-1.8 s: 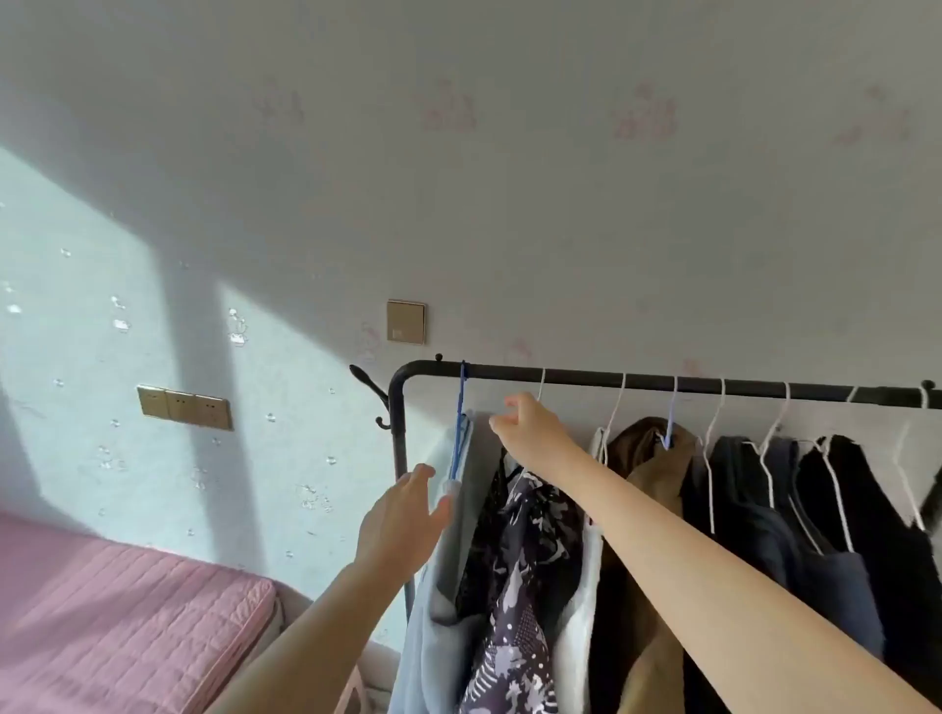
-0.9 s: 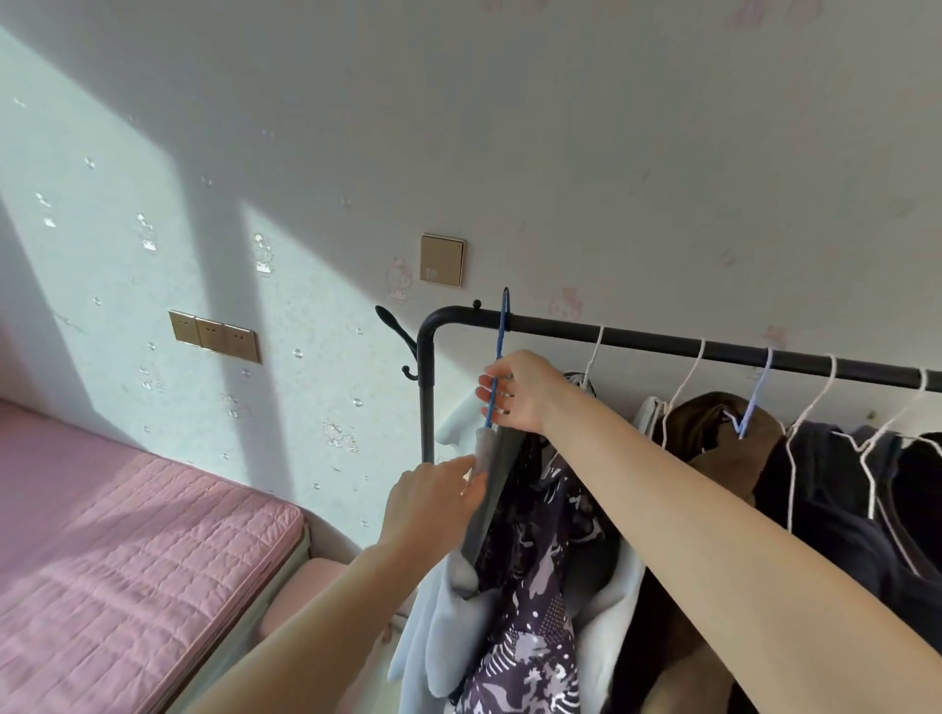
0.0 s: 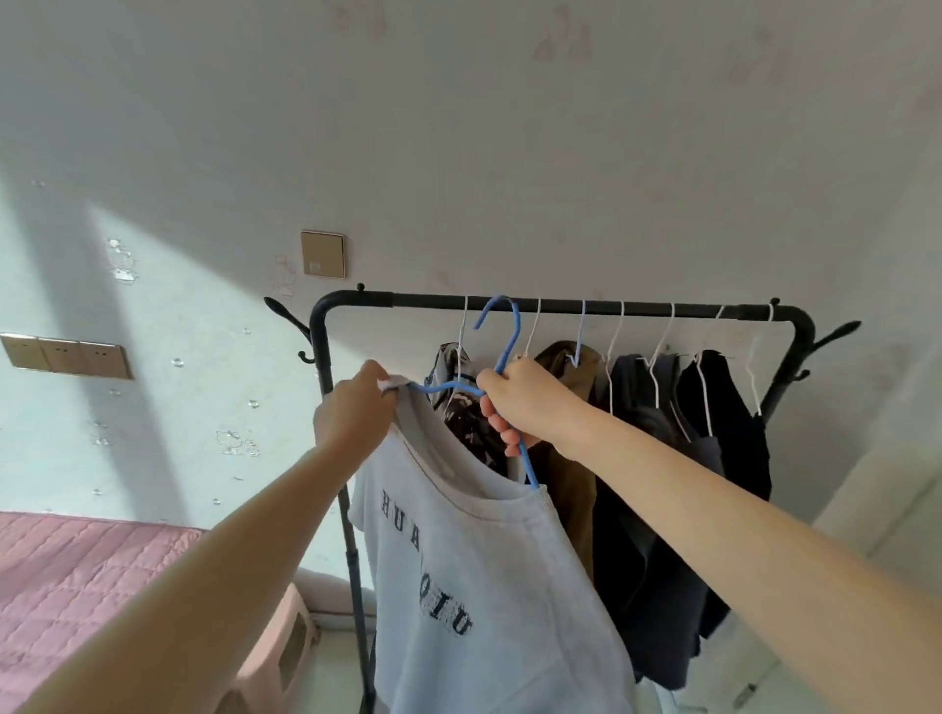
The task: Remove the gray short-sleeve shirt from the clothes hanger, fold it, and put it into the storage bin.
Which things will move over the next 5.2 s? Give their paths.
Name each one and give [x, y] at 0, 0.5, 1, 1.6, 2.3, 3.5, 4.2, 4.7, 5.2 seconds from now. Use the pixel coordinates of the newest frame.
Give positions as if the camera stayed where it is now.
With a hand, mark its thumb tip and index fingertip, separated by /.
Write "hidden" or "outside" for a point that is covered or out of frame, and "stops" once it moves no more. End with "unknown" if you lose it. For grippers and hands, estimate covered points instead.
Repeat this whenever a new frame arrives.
gray short-sleeve shirt: [478, 589] [431, 599] [327, 648] [226, 572] [280, 547] [204, 562] hidden hidden hidden
blue clothes hanger: [478, 395] [467, 429] [388, 413] [428, 438] [417, 406] [401, 382] hidden hidden hidden
left hand: [387, 382]/[384, 377] [274, 403]/[285, 405] [258, 409]/[269, 416] [237, 411]/[253, 416] [234, 414]/[251, 420] [49, 352]/[51, 356] unknown
right hand: [483, 376]/[485, 405] [487, 401]/[501, 439] [426, 365]/[424, 401] [415, 337]/[416, 367] [405, 348]/[403, 349] [139, 530]/[211, 475] outside unknown

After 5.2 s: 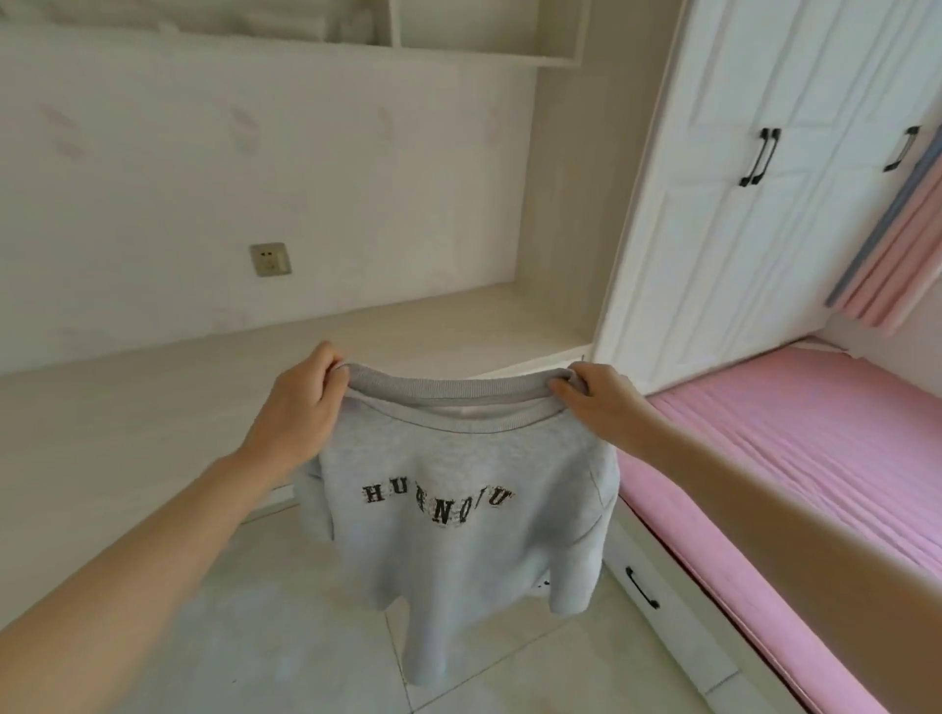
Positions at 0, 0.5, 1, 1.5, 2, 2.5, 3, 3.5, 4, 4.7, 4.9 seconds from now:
gray short-sleeve shirt: [456, 515] [296, 471] [179, 449] [161, 437] [176, 450] [152, 438] [135, 448] [129, 446] [134, 440] [143, 437] [142, 434]
left hand: [345, 365]/[342, 382] [158, 345]/[144, 370] [70, 387]/[11, 394] outside outside outside [87, 449]/[20, 458] [76, 459]/[46, 442] [228, 401]/[203, 408] [257, 422]/[231, 409] [243, 437]/[228, 438]
right hand: [553, 380]/[583, 396] [383, 351]/[391, 339] [254, 303]/[253, 314] [180, 336]/[204, 324] [245, 330]/[244, 336] [183, 312]/[180, 317] [193, 380]/[193, 377] [216, 363]/[209, 361] [235, 339]/[243, 342] [234, 348]/[242, 344] [205, 316]/[213, 326]

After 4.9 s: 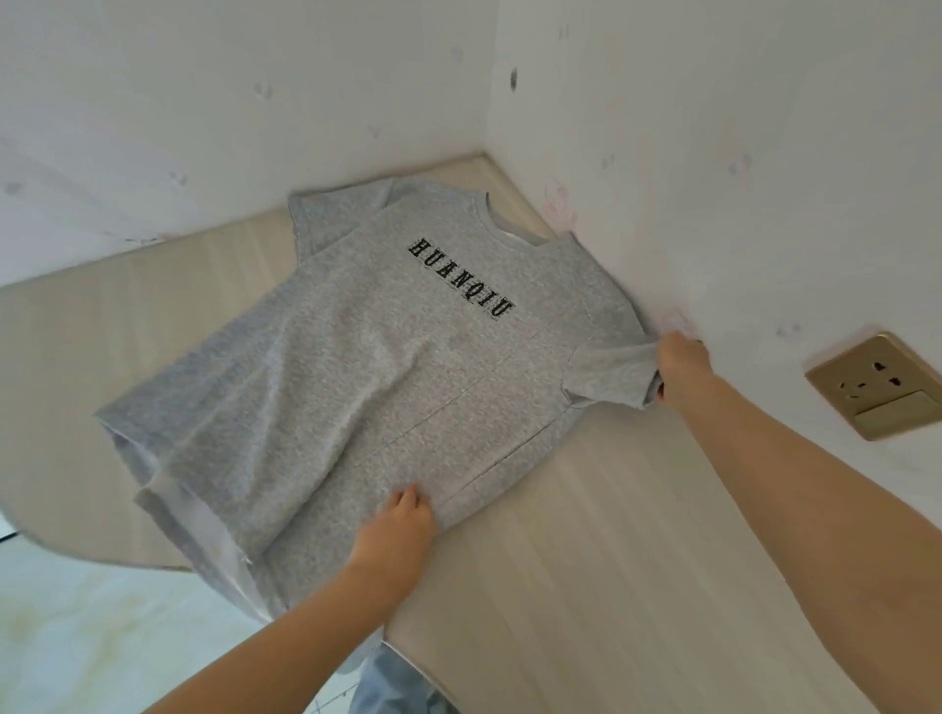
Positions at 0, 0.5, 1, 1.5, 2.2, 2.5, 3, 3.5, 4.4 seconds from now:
gray short-sleeve shirt: [390, 383] [342, 361] [357, 359] [364, 357] [365, 359] [358, 362] [372, 368] [370, 369] [372, 382]
left hand: [404, 526]/[419, 490] [261, 492]/[261, 494] [218, 474]/[247, 456] [141, 491]/[126, 487] [104, 442]/[105, 447] [148, 397]/[151, 366] [205, 301]/[207, 283] [205, 277]/[204, 279] [188, 405]/[193, 406]
right hand: [659, 328]/[658, 340] [511, 258]/[508, 264] [525, 355]/[528, 344] [569, 369]/[599, 340] [534, 401]/[541, 365] [523, 329]/[524, 328] [484, 226]/[497, 220] [471, 211]/[480, 218] [548, 337]/[569, 341]

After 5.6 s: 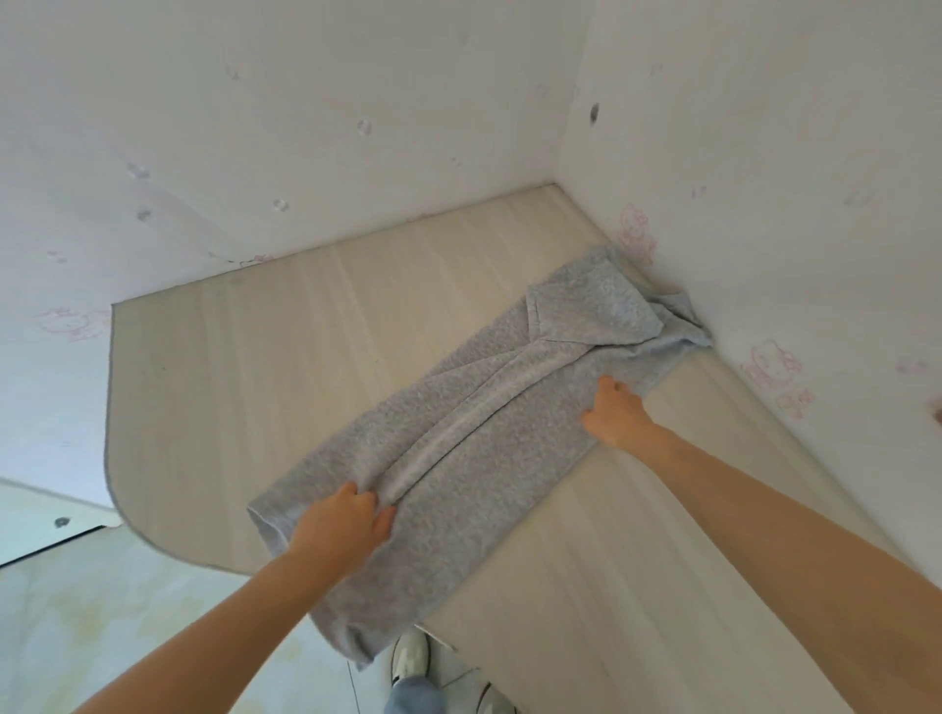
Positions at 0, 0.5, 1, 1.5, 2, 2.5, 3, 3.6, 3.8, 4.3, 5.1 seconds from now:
gray short-sleeve shirt: [471, 434] [479, 472] [466, 486] [446, 555] [499, 494] [506, 495] [509, 513] [500, 619] [514, 598] [549, 461] [579, 430]
left hand: [393, 503]/[372, 512] [331, 499]/[337, 496] [340, 579]/[332, 556] [291, 682]/[308, 652] [386, 431]/[394, 433] [377, 561]/[375, 549] [376, 595]/[414, 514] [362, 636]/[361, 608] [418, 529]/[415, 527] [517, 351]/[523, 363] [546, 340]/[539, 333]
right hand: [582, 410]/[604, 383] [564, 508]/[599, 495] [461, 640]/[471, 667] outside [629, 609]/[619, 602] [543, 644]/[548, 657] [542, 684]/[562, 696] outside [654, 687]/outside [649, 454]/[660, 442] [691, 410]/[700, 423]

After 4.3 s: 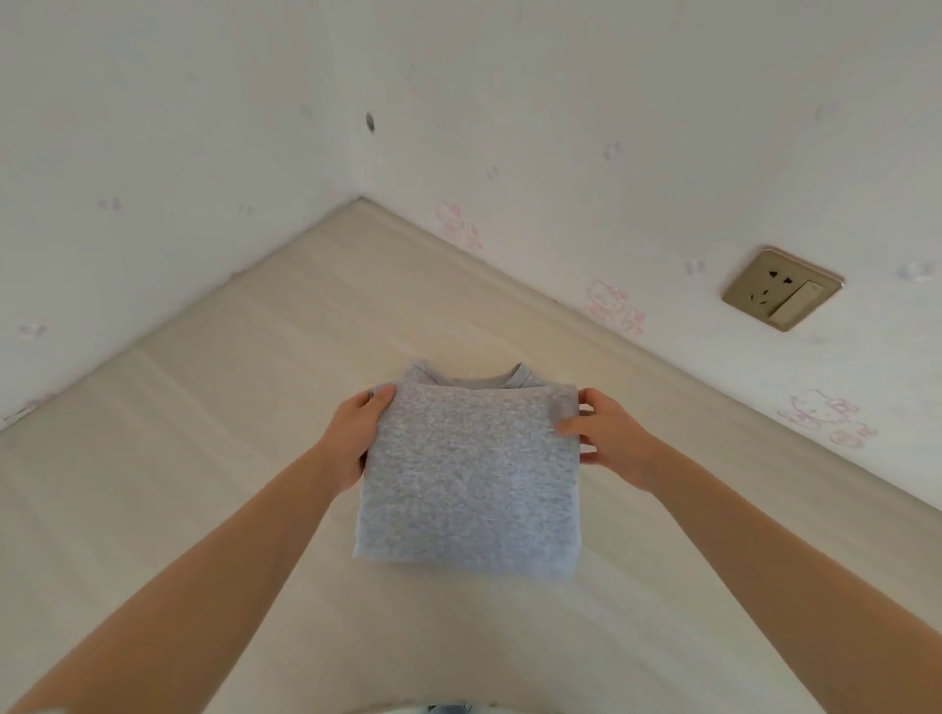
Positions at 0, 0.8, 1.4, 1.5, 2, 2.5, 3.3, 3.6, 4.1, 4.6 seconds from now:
gray short-sleeve shirt: [471, 474] [484, 427] [491, 443] [499, 450] [637, 568] outside outside outside outside outside
left hand: [396, 384]/[408, 393] [419, 357]/[410, 353] [431, 391]/[428, 413] [438, 395]/[440, 412] [566, 481]/[569, 499] outside outside outside outside outside
right hand: [550, 425]/[554, 409] [565, 366]/[576, 373] [567, 413]/[565, 434] [583, 425]/[573, 447] [758, 565]/[739, 594] outside outside outside outside outside

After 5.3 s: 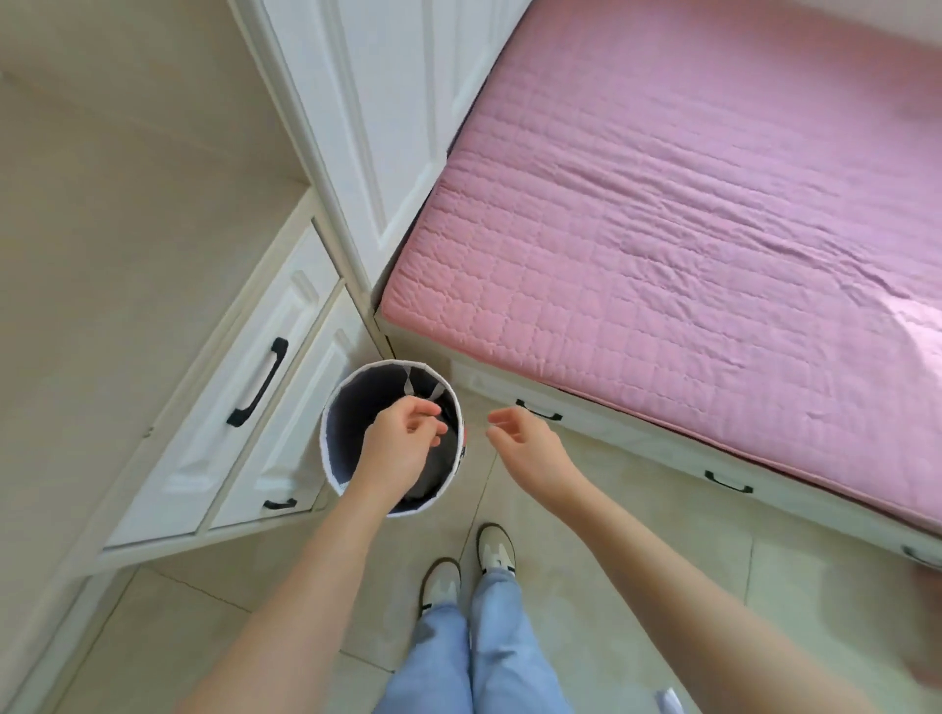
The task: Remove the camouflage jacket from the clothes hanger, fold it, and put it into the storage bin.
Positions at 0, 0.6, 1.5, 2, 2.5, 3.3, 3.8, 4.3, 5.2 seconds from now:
left hand: [428, 423]/[441, 415] [720, 574]/[734, 582] outside unknown
right hand: [493, 426]/[487, 415] [905, 706]/[887, 669] unknown

